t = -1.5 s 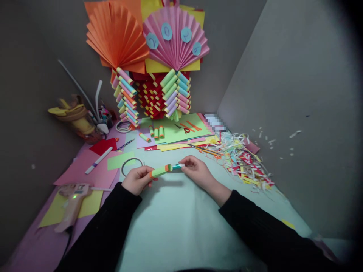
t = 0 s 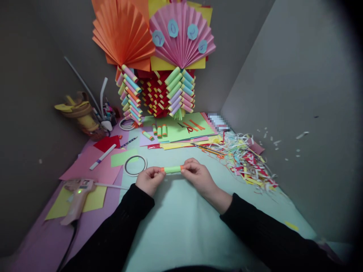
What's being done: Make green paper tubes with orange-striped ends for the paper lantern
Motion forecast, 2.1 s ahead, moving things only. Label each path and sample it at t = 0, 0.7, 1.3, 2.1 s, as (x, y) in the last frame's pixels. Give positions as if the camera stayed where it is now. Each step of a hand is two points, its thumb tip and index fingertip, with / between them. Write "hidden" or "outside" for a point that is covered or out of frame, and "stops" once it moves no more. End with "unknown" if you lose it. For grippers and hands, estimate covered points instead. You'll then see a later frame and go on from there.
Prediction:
green paper tube with orange ends: (172, 169) (155, 157) (153, 158) (157, 160)
teal marker with white ends: (175, 173) (180, 167) (172, 160) (171, 164)
left hand: (167, 172)/(164, 174) (150, 161)/(149, 164) (145, 161)/(146, 168) (149, 162)/(149, 163)
right hand: (181, 170)/(182, 172) (186, 168)/(184, 164) (176, 160)/(172, 157) (174, 164)/(175, 156)

